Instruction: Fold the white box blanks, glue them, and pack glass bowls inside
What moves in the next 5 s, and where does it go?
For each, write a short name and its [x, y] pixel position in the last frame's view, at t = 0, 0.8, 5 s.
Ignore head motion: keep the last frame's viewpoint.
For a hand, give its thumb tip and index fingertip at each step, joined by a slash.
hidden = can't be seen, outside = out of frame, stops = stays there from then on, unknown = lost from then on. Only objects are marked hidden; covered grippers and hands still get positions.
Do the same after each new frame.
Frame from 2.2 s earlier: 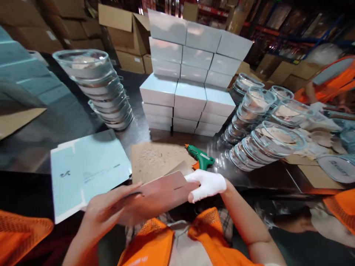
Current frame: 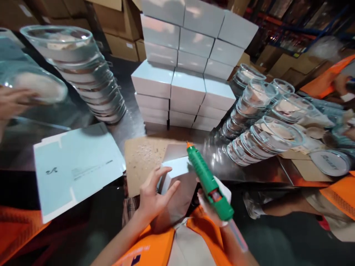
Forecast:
white cardboard box: [176, 188] [170, 189] [139, 161]
green glue gun: [208, 181] [201, 155] [198, 157]
left hand: [174, 179]/[170, 171] [158, 184]/[152, 174] unknown
right hand: [197, 191]/[197, 181] [198, 159]/[196, 166] [210, 193]/[204, 184]

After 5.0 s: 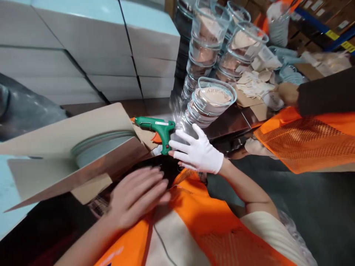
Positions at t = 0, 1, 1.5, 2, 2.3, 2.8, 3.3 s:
right hand: [178, 162]/[170, 156] [204, 188]/[200, 184] [200, 188]/[194, 183] [196, 179]/[197, 179] [201, 189]/[197, 182] [198, 185]/[198, 182] [200, 183]/[194, 176]

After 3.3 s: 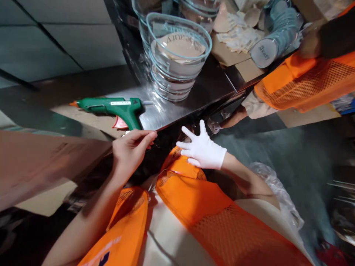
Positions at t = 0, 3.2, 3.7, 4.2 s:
white cardboard box: [42, 163] [42, 163] [42, 163] [106, 129]
left hand: [155, 133]/[154, 135] [191, 133]/[194, 130] unknown
right hand: [185, 160]/[178, 154] [238, 147]/[235, 143] [189, 125]/[185, 116] unknown

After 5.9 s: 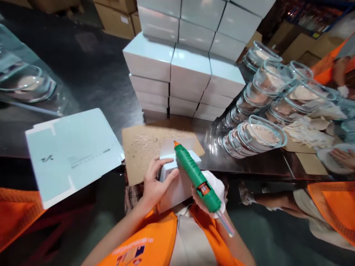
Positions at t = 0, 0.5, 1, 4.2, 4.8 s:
white cardboard box: [175, 181] [172, 179] [168, 185] [232, 60] [232, 60]
white cardboard box: [74, 154] [74, 154] [74, 154] [157, 199] [181, 181]
green glue gun: [197, 177] [198, 168] [199, 146] stops
left hand: [174, 169]/[172, 163] [168, 172]/[165, 166] [155, 172]/[154, 165] [147, 208]/[149, 185] [167, 198]/[164, 178]
right hand: [191, 184]/[193, 181] [194, 178]/[196, 177] [201, 144]/[199, 155] [190, 200]/[183, 191] [199, 175]/[203, 164]

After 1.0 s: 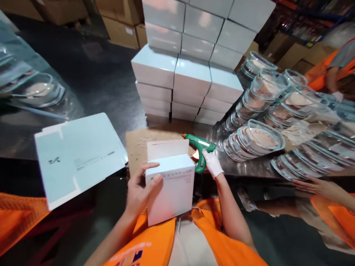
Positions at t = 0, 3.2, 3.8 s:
white cardboard box: [170, 186] [230, 68] [230, 68]
white cardboard box: [80, 157] [159, 200] [183, 183]
left hand: [159, 173]/[158, 167] [150, 210]/[152, 186] [170, 199]/[167, 180]
right hand: [202, 147]/[200, 157] [193, 200]/[185, 193] [201, 177]/[204, 166]

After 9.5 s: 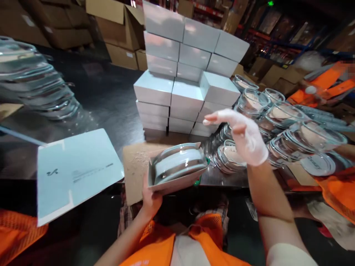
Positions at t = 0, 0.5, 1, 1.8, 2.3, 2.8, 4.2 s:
white cardboard box: hidden [174, 171] [169, 173] [166, 187] [170, 187] [166, 189] [163, 175]
green glue gun: [204, 164] [204, 164] [204, 164] [210, 158] [183, 189] [199, 160] [194, 156]
right hand: [231, 127]/[199, 118] [193, 188]/[194, 162] [200, 161]/[199, 157] [197, 175]/[192, 173] [176, 200]/[180, 195] [194, 166]/[191, 173] unknown

